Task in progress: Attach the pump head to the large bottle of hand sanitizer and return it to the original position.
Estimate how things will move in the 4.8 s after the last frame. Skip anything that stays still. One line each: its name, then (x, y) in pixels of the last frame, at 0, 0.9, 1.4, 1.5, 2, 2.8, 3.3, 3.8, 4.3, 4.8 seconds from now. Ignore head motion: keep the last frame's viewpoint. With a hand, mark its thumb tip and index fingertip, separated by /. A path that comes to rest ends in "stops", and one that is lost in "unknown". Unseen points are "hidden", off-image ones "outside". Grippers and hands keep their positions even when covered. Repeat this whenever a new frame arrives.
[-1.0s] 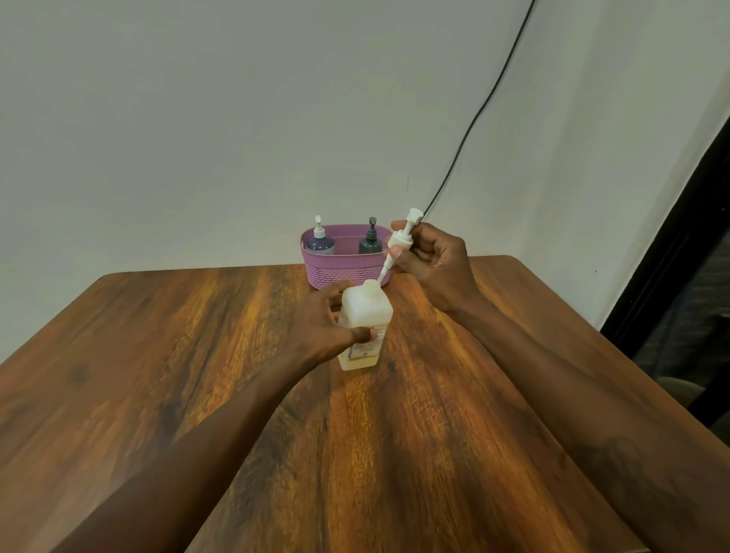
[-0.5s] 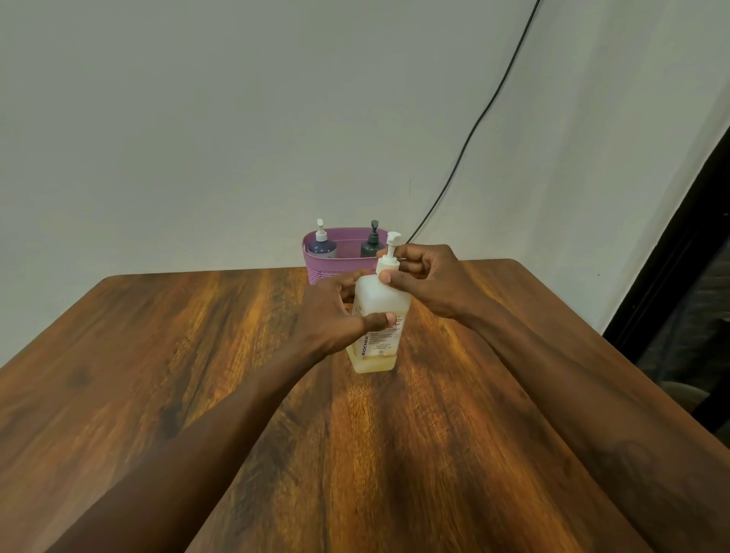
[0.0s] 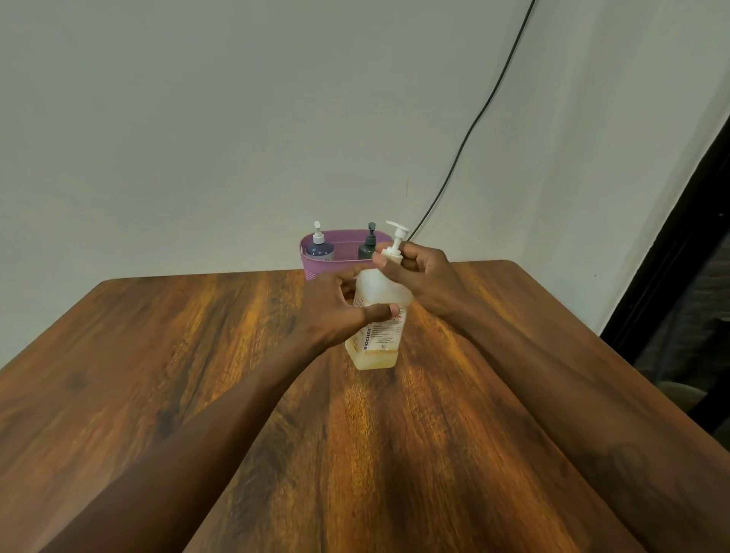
large translucent sanitizer bottle: (380, 319) (383, 317) (385, 322) (385, 320) (382, 316) (380, 315) (382, 328) (385, 309) (386, 305) (389, 303)
white pump head: (395, 243) (393, 240) (407, 248) (406, 247) (394, 241) (400, 237) (401, 253) (388, 233) (393, 229) (390, 225)
left hand: (396, 305)/(379, 268) (396, 304)/(374, 266) (404, 311)/(383, 264) (404, 309)/(380, 265) (396, 298)/(379, 261) (400, 296)/(378, 255) (404, 311)/(381, 274) (397, 296)/(384, 260) (400, 293)/(384, 251) (401, 291)/(386, 252)
right hand: (378, 257)/(377, 254) (383, 250)/(387, 246) (382, 263)/(406, 255) (376, 259)/(398, 254) (397, 248)/(383, 242) (383, 255)/(401, 248) (375, 269)/(405, 266) (388, 246)/(381, 237) (385, 246)/(381, 235) (386, 238)/(376, 232)

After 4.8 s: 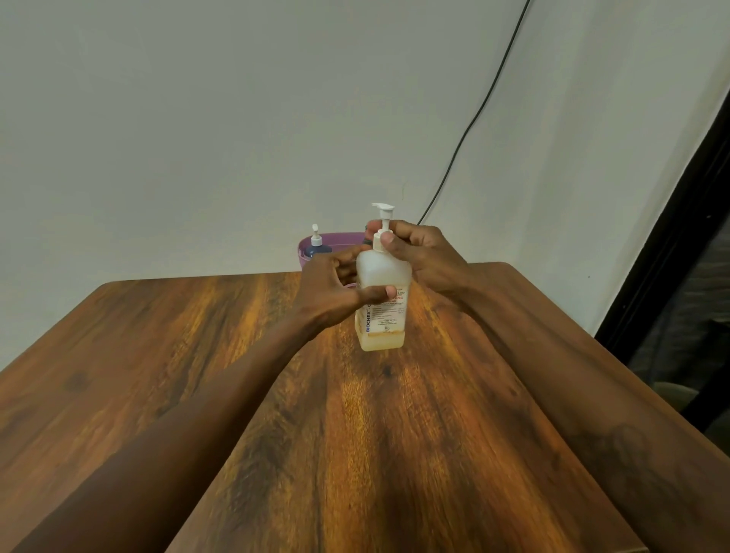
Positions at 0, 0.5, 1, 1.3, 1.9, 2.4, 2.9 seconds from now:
large translucent sanitizer bottle: (383, 301) (387, 303) (389, 300) (403, 287) (431, 239) stops
white pump head: (384, 226) (392, 227) (393, 228) (407, 221) (433, 203) (434, 209) (433, 213)
left hand: (394, 289)/(380, 251) (395, 292)/(384, 258) (399, 292)/(381, 247) (410, 272)/(398, 244) (435, 237)/(426, 219) (434, 239)/(425, 223) (433, 243)/(424, 228)
right hand: (380, 238)/(371, 233) (375, 240)/(374, 236) (384, 238)/(383, 235) (402, 229)/(399, 233) (430, 208)/(430, 204) (431, 213)/(431, 211) (427, 218)/(432, 213)

